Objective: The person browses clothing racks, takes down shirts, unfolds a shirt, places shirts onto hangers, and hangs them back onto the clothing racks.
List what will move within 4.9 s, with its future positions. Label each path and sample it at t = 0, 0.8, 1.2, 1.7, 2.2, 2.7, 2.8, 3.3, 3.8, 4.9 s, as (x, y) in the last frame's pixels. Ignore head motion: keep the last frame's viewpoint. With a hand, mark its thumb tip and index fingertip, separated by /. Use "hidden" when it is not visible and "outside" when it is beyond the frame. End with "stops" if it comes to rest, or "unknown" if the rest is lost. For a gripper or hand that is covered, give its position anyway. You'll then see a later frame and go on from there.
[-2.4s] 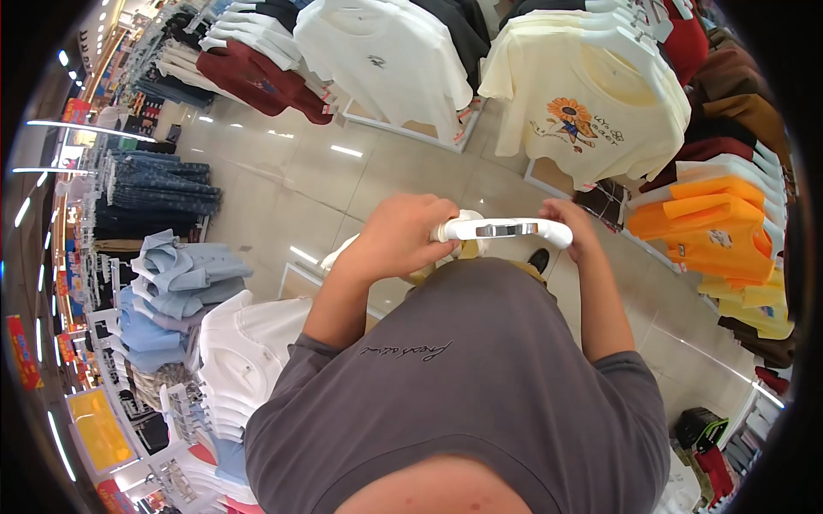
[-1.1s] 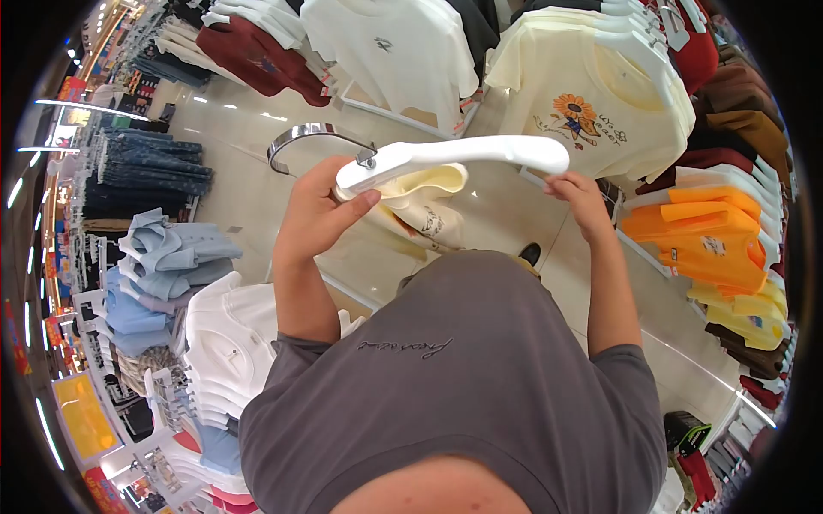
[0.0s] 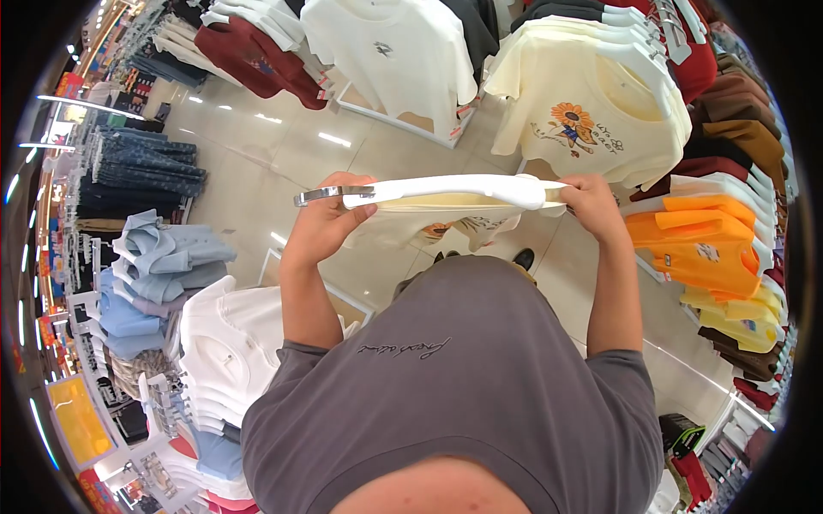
cream sunflower T-shirt: (450, 224) (481, 207) (480, 219) (450, 224) (480, 205) (488, 214) (494, 217) (536, 212) (597, 196) (640, 184)
white plastic hanger: (431, 189) (428, 207) (445, 193) (439, 174) (464, 138) (527, 177) (535, 179) (608, 205) (651, 220) (672, 211)
left hand: (375, 207)/(376, 187) (405, 221)/(412, 197) (422, 215)/(419, 193) (409, 195)/(409, 170) (392, 182)/(382, 156) (421, 196)/(419, 169) (429, 197)/(428, 169) (374, 503)/outside unknown
right hand: (566, 194)/(557, 194) (576, 168)/(568, 166) (543, 172)/(532, 162) (521, 201)/(521, 176) (556, 191)/(555, 167) (554, 207)/(554, 184) (560, 211)/(560, 192) (616, 237)/(623, 225) (657, 250)/(666, 244) (683, 235)/(685, 226)

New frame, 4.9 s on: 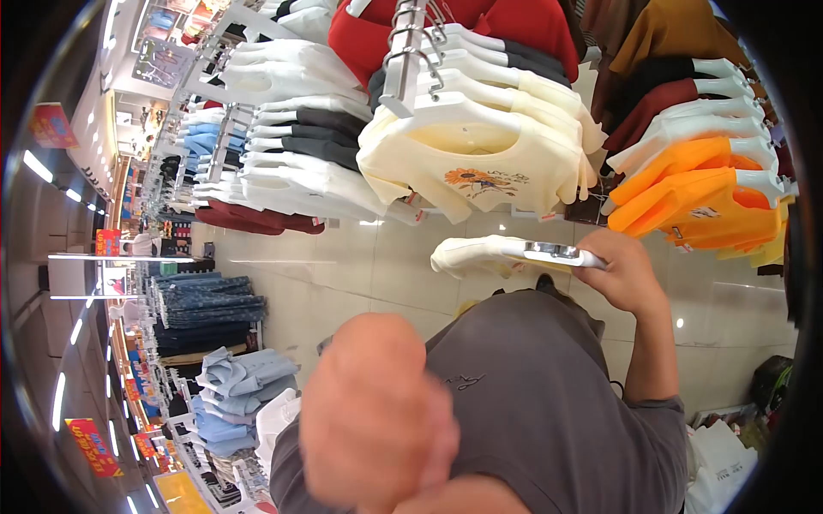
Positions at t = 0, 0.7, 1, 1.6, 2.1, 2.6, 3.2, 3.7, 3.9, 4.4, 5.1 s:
cream sunflower T-shirt: (486, 257) (514, 247) (514, 242) (524, 249) (528, 257) (507, 252) (529, 274) (482, 288) (490, 287) (517, 284) (474, 301)
white plastic hanger: (553, 254) (563, 251) (565, 250) (557, 254) (566, 260) (542, 264) (518, 285) (536, 290) (543, 291) (574, 295) (535, 296)
cream sunflower T-shirt: (473, 164) (473, 164) (473, 164) (473, 164) (486, 167) (506, 200) (514, 266) (485, 263) (494, 259) (519, 254) (488, 273)
cream sunflower T-shirt: (508, 103) (508, 103) (508, 103) (508, 103) (508, 103) (508, 103) (508, 103) (508, 103) (488, 150) (491, 204) (446, 262)
left hand: (419, 458)/(426, 463) outside outside (575, 329)/(568, 308) (437, 125)/(412, 105) (449, 203)/(436, 186) (500, 271)/(494, 247) (432, 125)/(407, 96) (435, 109)/(414, 92) (427, 203)/(421, 187) (391, 273)/(385, 265)
right hand: (582, 273)/(585, 259) (599, 269)/(601, 257) (597, 267)/(597, 256) (599, 272)/(599, 257) (603, 275)/(603, 263) (582, 271)/(582, 254) (555, 290)/(554, 274) (570, 300)/(571, 284) (579, 305)/(579, 287) (601, 312)/(604, 294) (571, 302)/(570, 285)

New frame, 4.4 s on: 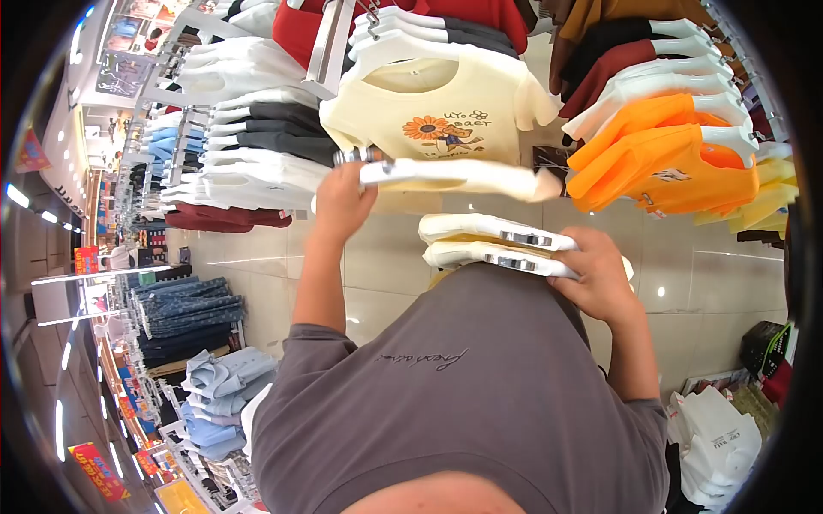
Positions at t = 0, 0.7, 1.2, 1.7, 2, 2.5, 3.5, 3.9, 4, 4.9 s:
cream sunflower T-shirt: (463, 256) (433, 276) (419, 278) (425, 270) (437, 250) (454, 200) (503, 115) stops
white plastic hanger: (527, 263) (489, 267) (467, 273) (478, 264) (499, 239) (459, 127) (385, 90) stops
cream sunflower T-shirt: (473, 227) (430, 250) (423, 252) (447, 243) (436, 219) (350, 146) (600, 55) stops
cream sunflower T-shirt: (444, 180) (402, 242) (442, 223) (454, 223) (432, 203) (362, 272) (403, 235) (407, 169) (416, 165) (424, 169)
left hand: (372, 183)/(364, 168) (346, 257)/(338, 248) (375, 239)/(366, 228) (413, 234)/(407, 218) (367, 234)/(362, 219) (332, 281)/(326, 272) (339, 231)/(333, 217) (331, 141)/(323, 115) (347, 142)/(342, 117) (346, 42)/(336, 17)
right hand: (559, 280)/(561, 261) (526, 271)/(523, 253) (506, 271)/(500, 254) (516, 265)/(513, 248) (536, 254)/(536, 235) (496, 148)/(495, 125) (409, 95)/(409, 74) (398, 130)/(409, 111) (404, 129)/(422, 119) (389, 103)/(395, 59)

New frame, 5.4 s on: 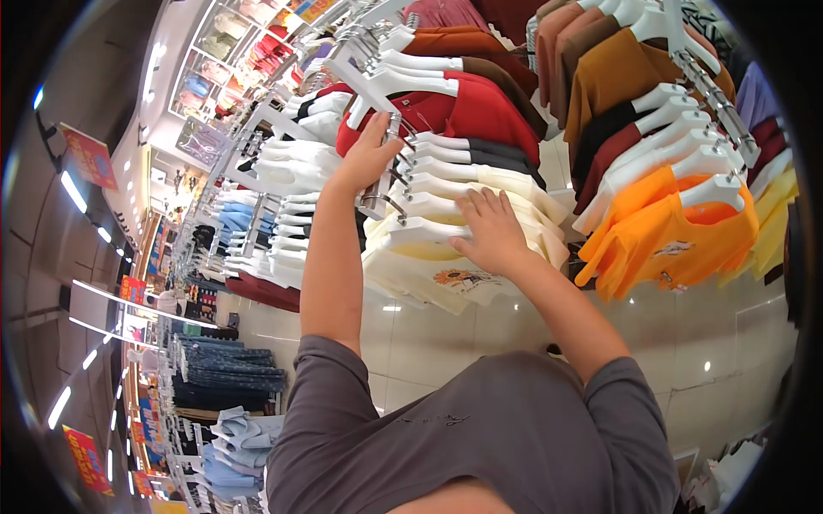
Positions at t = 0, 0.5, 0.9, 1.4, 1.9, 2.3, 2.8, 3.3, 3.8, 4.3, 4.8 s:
right hand: (456, 239)/(465, 199) (476, 247)/(482, 203) (516, 268)/(534, 227) unknown

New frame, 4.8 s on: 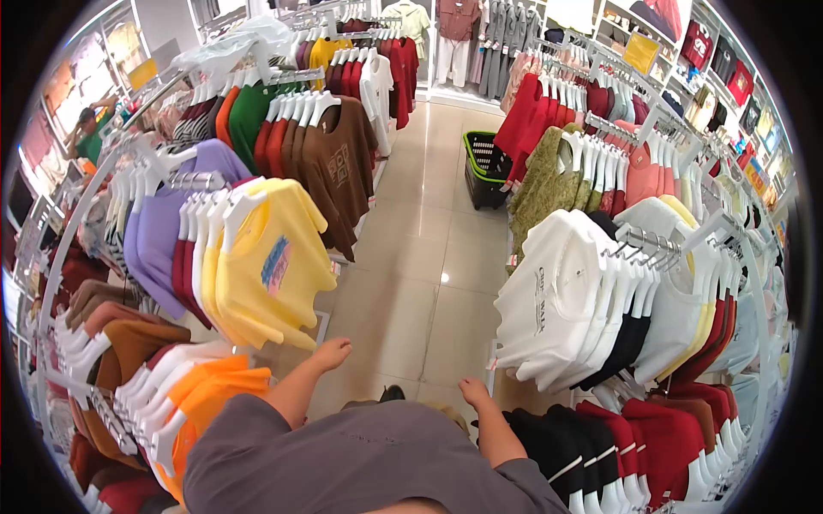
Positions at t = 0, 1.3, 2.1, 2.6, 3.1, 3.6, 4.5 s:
white T-shirt with small print: (375, 96) (375, 96) (375, 96) (375, 96) (378, 93) (422, 87) (425, 76)
left hand: (351, 349)/(350, 345) (392, 312)/(386, 318) (397, 158)/(397, 164) (375, 61)/(371, 61) (382, 55)/(377, 59) (421, 57)/(418, 59) (407, 37)/(400, 32)
right hand: (461, 384)/(463, 385) (497, 274)/(499, 278) (472, 175)/(473, 179) (471, 160)/(473, 165) (484, 147)/(483, 151) (437, 65)/(431, 73) (441, 41)/(433, 45)

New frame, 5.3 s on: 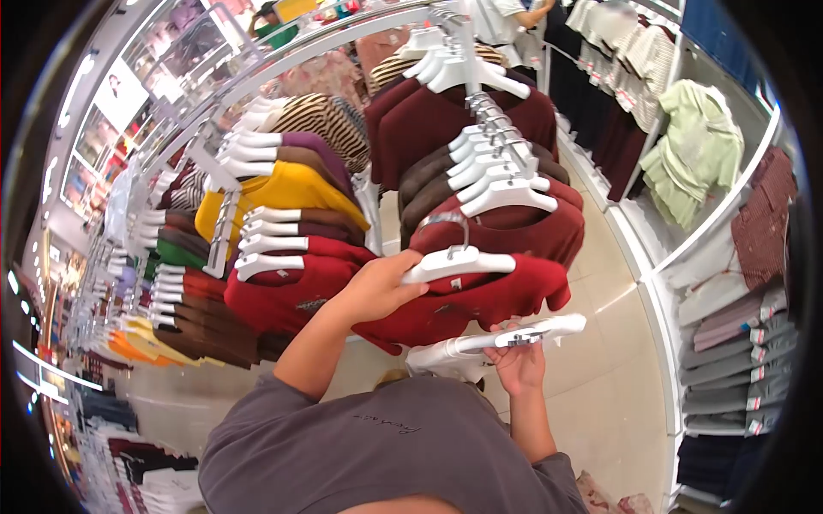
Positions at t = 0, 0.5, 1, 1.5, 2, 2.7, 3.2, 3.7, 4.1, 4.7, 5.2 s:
white T-shirt with small print: (463, 350) (423, 351) (373, 353) (358, 356) (351, 352) (368, 350) (369, 351) (365, 359) (357, 366) (290, 375) (241, 410)
red T-shirt with chest print: (457, 302) (364, 333) (319, 314) (310, 309) (312, 315) stops
left hand: (425, 288)/(425, 267) (285, 319)/(283, 302) (230, 300)/(232, 284) (220, 286)/(217, 268) (212, 265)/(208, 241) (202, 246)/(215, 224) (212, 247)/(218, 222) unknown
right hand: (541, 335)/(515, 325) (454, 321)/(427, 315) (368, 328)/(347, 325) (339, 326)/(326, 327) (333, 322)/(320, 326) (349, 326)/(335, 329) (346, 330)/(334, 333) (342, 340)/(330, 345) (319, 354)/(306, 355) (214, 405)/(223, 406) (182, 433)/(192, 441)

